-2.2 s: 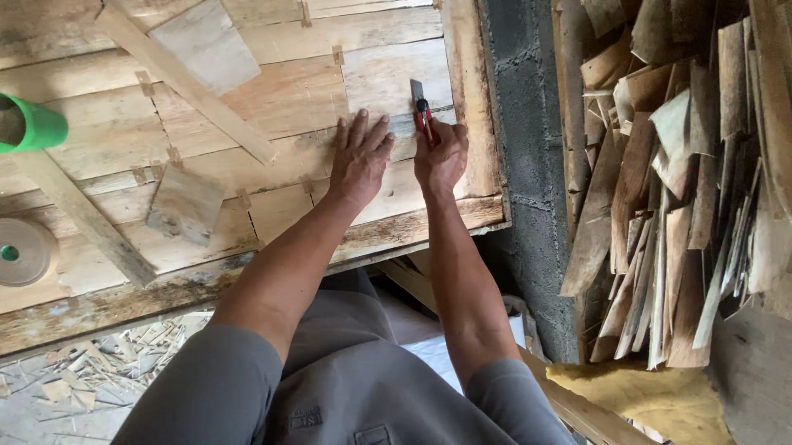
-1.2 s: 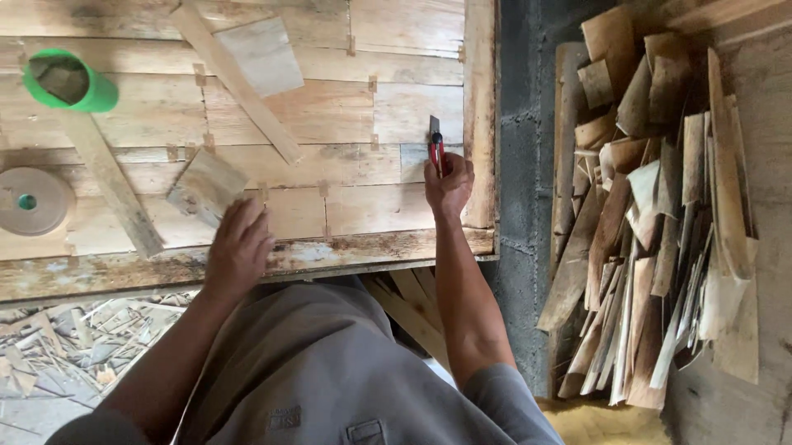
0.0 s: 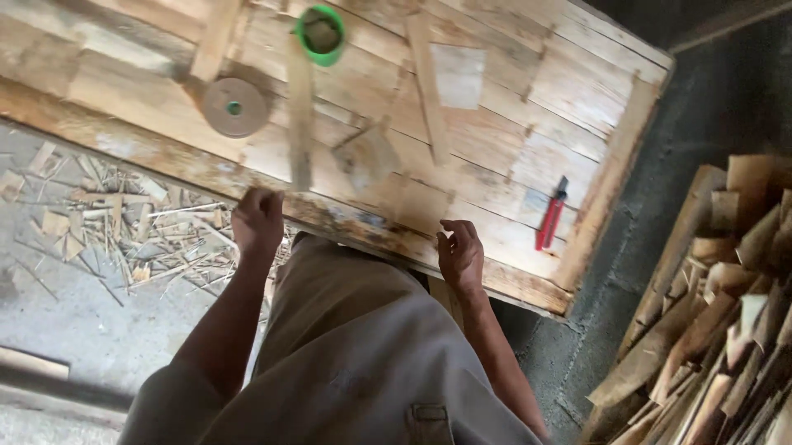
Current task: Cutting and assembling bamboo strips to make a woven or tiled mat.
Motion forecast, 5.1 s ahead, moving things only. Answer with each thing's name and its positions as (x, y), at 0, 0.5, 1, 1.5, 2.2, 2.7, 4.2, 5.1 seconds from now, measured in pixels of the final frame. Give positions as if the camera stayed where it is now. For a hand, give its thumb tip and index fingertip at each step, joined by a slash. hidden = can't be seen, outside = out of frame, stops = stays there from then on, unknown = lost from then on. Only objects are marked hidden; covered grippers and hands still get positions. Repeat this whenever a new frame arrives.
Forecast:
short piece of brown tape: hidden hidden hidden hidden (282, 118) (306, 129) (329, 67) (331, 60)
left hand: (280, 193)/(272, 199) (214, 110)/(211, 101) (232, 101)/(236, 97) (239, 106)/(239, 105) (281, 117)/(276, 116) (310, 130)/(304, 126) (317, 55)/(307, 35) (320, 51)/(306, 27)
right hand: (440, 235)/(443, 223) (363, 202)/(363, 190) (358, 202)/(358, 189) (354, 194)/(357, 182) (323, 153)/(328, 142) (313, 130)/(311, 119) (337, 71)/(341, 82) (338, 66)/(338, 79)

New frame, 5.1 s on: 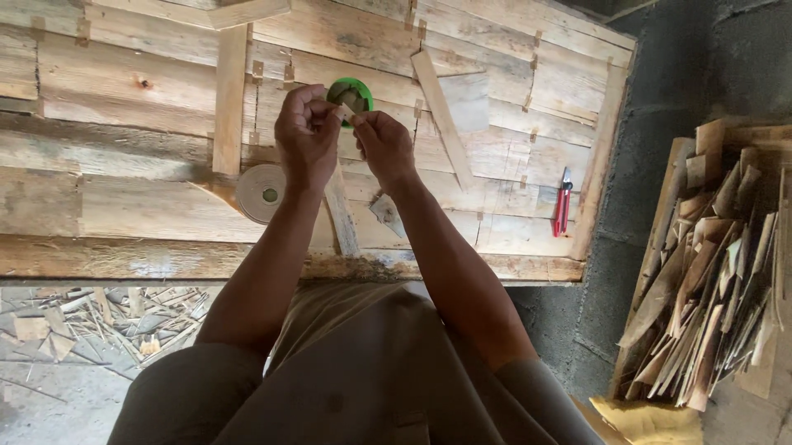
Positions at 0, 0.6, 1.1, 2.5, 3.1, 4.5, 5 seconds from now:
short piece of brown tape: (348, 114) (344, 109) (346, 110) (338, 113) (394, 180) (511, 221) (512, 221)
left hand: (338, 109)/(321, 89) (343, 109)/(311, 98) (334, 102)/(304, 92) (327, 109)/(312, 90) (394, 182)/(389, 153) (494, 225)/(499, 221) (503, 223)/(512, 216)
right hand: (355, 117)/(353, 128) (351, 109)/(355, 115) (356, 114)/(364, 119) (349, 155)/(343, 106) (398, 190)/(397, 187) (512, 223)/(507, 232) (509, 221)/(504, 232)

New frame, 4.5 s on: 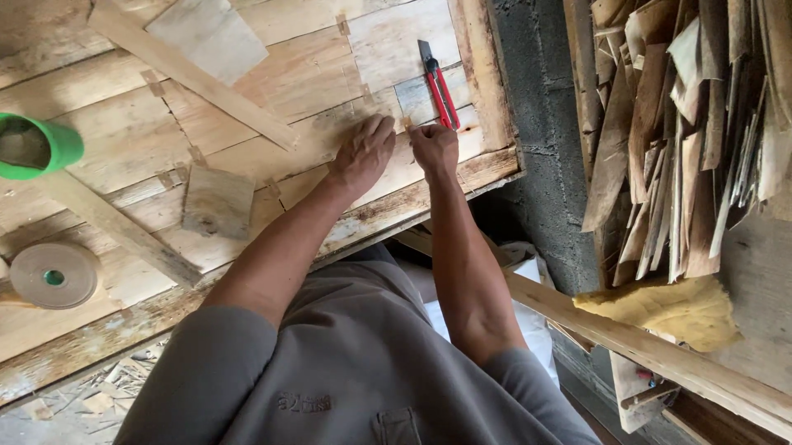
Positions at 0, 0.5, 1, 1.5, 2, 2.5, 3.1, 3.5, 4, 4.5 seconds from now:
short piece of brown tape: (406, 125) (404, 124) (402, 124) (404, 124) (401, 124) (397, 123) (396, 123) (391, 121) (388, 122) (379, 104)
left hand: (380, 146)/(385, 136) (385, 140)/(396, 123) (384, 142)/(397, 121) (380, 143)/(397, 117) (375, 141)/(396, 118) (361, 138)/(395, 112) (366, 137)/(391, 114) (368, 137)/(387, 108) (358, 138)/(380, 106) (305, 233)/(295, 225)
right hand: (410, 126)/(413, 139) (404, 125)/(409, 140) (404, 124)/(409, 139) (412, 126)/(422, 143) (403, 127)/(419, 139) (400, 126)/(417, 145) (401, 124)/(418, 141) (392, 130)/(413, 142) (392, 133)/(410, 139) (425, 157)/(429, 150)

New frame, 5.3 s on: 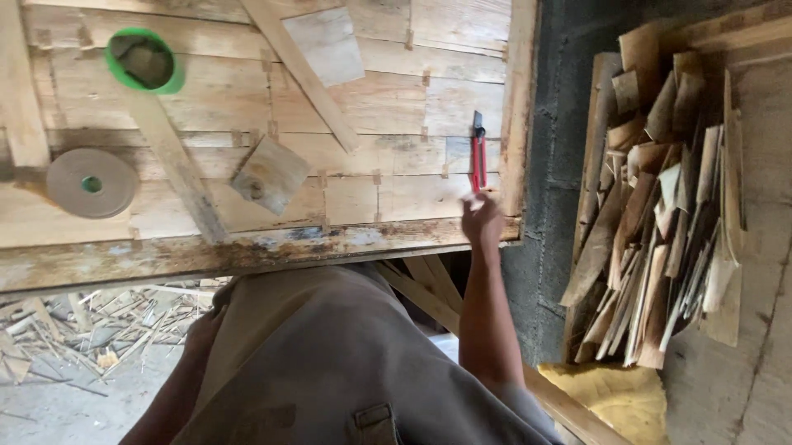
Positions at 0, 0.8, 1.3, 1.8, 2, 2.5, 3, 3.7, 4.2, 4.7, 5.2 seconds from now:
red utility knife: (478, 155) (465, 140) (373, 169) (315, 193) (282, 198) (237, 225) (166, 245) (6, 300) (44, 267) (99, 252) (6, 280)
roll of brown paper tape: (90, 184) (90, 184) (90, 184) (105, 205) (110, 205) (115, 201) (137, 196) stops
long strip of brown tape: hidden hidden (56, 224) (111, 255) (125, 227) outside outside outside outside (100, 213) (119, 227)
left hand: (226, 305)/(225, 311) (124, 306)/(133, 306) (53, 250)/(46, 218) (118, 265)/(120, 259) (163, 247)/(157, 234) outside outside (3, 283)/outside outside (99, 219)/(101, 219) (100, 223)/(93, 205)
right hand: (464, 200)/(477, 197) (472, 153)/(487, 154) (399, 180)/(411, 174) (355, 200)/(365, 189) (332, 203)/(341, 190) (295, 216)/(305, 204) (246, 233)/(251, 222) (141, 269)/(140, 244) (157, 232)/(155, 218) (192, 224)/(190, 217) (127, 240)/(116, 227)

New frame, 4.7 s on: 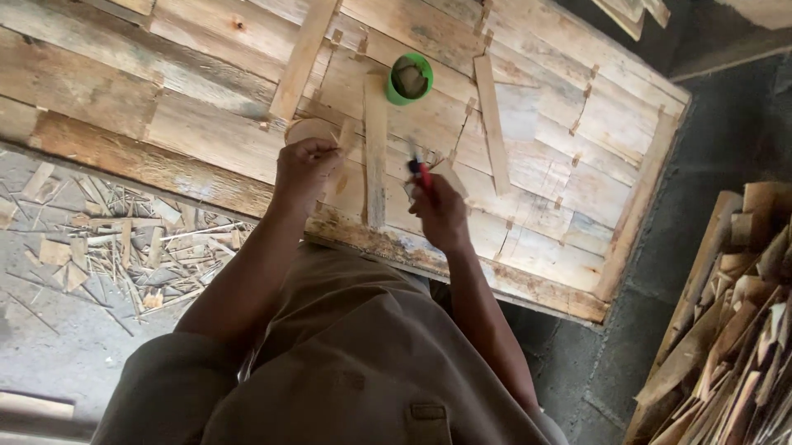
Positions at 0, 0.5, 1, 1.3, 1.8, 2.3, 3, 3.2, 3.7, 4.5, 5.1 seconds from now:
red utility knife: (422, 177) (374, 169) (394, 165) (409, 165) (424, 167) (433, 180) (521, 160) (515, 156) (535, 124) (542, 120) (510, 67)
long strip of brown tape: (343, 148) (340, 164) (359, 162) (373, 153) (404, 149) (413, 147) (422, 147) (429, 145) stops
long narrow wood strip: (493, 125) (493, 125) (493, 125) (493, 125) (493, 125) (493, 125) (493, 125) (513, 108) (535, 71) (524, 74) (453, 50)
pale square veneer piece: (516, 112) (516, 112) (516, 112) (516, 112) (516, 112) (516, 112) (516, 112) (516, 112) (529, 110) (527, 113) (465, 56)
left hand: (341, 152)/(339, 152) (330, 155)/(334, 140) (360, 157)/(368, 136) (373, 158)/(384, 137) (402, 157)/(415, 141) (417, 154)/(421, 133) (420, 157)/(424, 137) (426, 154)/(425, 139) (422, 157)/(424, 150) (416, 151)/(417, 131) (422, 156)/(417, 149)
right hand: (419, 187)/(414, 181) (379, 176)/(379, 164) (399, 176)/(401, 165) (412, 176)/(414, 165) (430, 178)/(431, 172) (439, 193)/(438, 192) (501, 170)/(529, 158) (502, 164)/(516, 164) (521, 135)/(538, 133) (522, 135)/(551, 130) (490, 74)/(494, 85)

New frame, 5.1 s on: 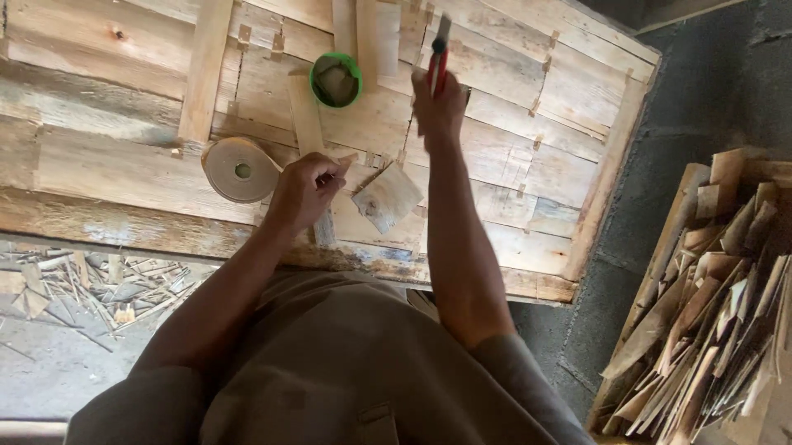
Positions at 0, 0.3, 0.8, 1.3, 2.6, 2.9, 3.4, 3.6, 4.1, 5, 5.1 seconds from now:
red utility knife: (438, 59) (422, 150) (385, 192) (378, 190) (390, 206) (400, 205) (386, 193) (385, 190) stops
long strip of brown tape: (345, 163) (351, 157) (355, 162) (353, 167) (356, 155) (360, 155) (355, 163) (353, 158) (360, 163) stops
left hand: (343, 182)/(337, 175) (352, 165)/(348, 156) (345, 170)/(356, 155) (345, 171)/(359, 157) (354, 161)/(357, 156) (350, 160)/(360, 157) (357, 164)/(353, 153) (356, 164)/(359, 156) (354, 170)/(368, 160) (359, 173)/(376, 159) (362, 172)/(378, 149)
right hand: (415, 71)/(424, 81) (421, 166)/(423, 159) (392, 204)/(392, 185) (385, 202)/(383, 181) (400, 219)/(400, 204) (405, 217)/(407, 202) (396, 207)/(398, 187) (396, 201)/(397, 185) (390, 200)/(392, 179) (389, 198)/(387, 180) (391, 201)/(391, 188)

